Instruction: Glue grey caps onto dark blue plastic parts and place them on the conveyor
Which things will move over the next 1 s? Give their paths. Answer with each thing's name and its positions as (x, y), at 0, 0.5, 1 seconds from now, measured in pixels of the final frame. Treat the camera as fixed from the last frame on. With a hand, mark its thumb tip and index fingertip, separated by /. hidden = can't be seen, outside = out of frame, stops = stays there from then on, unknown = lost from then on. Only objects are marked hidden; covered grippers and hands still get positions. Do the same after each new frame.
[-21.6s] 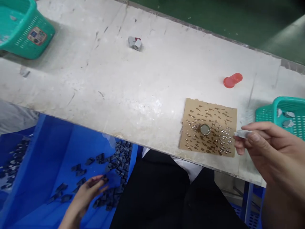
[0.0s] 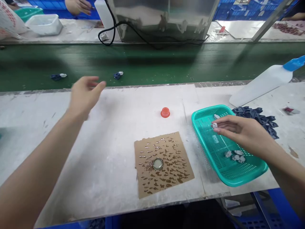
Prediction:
grey cap: (215, 126) (209, 156) (187, 172)
right hand: (215, 130)/(213, 126) (211, 155)/(205, 154) (186, 174)/(186, 160)

